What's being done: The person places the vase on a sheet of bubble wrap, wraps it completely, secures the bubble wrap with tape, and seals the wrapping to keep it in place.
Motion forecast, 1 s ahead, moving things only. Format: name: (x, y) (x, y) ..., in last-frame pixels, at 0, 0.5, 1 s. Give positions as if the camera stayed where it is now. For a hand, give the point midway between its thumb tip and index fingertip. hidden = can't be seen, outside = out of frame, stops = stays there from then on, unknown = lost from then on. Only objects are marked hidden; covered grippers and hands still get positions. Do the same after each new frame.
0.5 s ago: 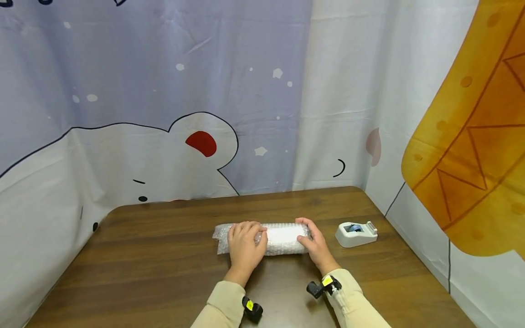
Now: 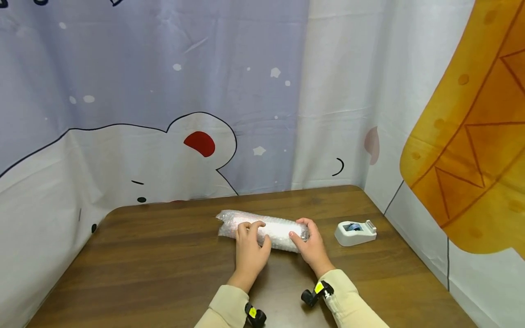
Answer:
bubble-wrapped vase: (264, 231) (271, 221) hidden
left hand: (266, 229) (278, 239) unknown

